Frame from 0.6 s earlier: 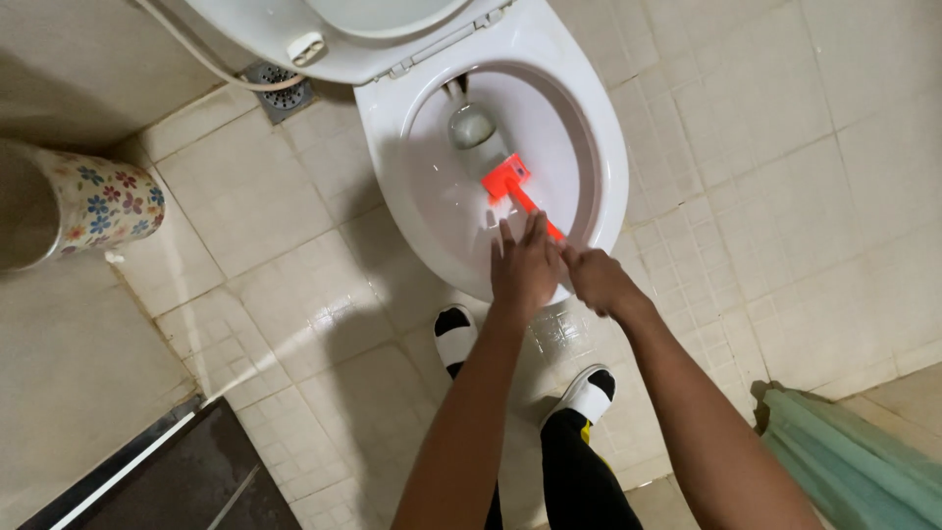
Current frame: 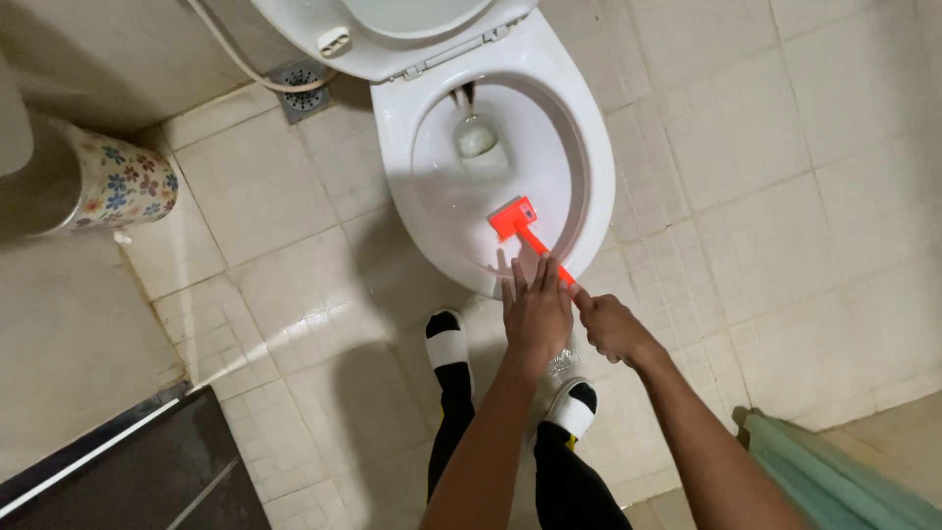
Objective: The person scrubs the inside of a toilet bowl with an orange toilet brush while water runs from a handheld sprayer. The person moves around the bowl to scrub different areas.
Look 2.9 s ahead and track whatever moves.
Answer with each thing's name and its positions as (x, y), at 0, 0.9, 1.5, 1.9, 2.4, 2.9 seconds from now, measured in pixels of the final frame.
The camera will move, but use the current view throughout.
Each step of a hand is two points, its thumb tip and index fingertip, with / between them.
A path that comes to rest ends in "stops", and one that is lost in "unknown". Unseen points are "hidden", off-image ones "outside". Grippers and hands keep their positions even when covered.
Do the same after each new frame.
orange toilet brush: (531, 240) (492, 261) (520, 271) (510, 244) (472, 283) (424, 276)
left hand: (562, 286)/(548, 255) (527, 296)/(509, 266) (558, 314)/(540, 283) (534, 275)/(517, 248) (514, 337)/(495, 300) (462, 325)/(443, 291)
right hand: (571, 284)/(595, 329) (535, 291)/(552, 330) (569, 310)/(600, 352) (544, 274)/(560, 312) (528, 341)/(534, 376) (475, 330)/(491, 370)

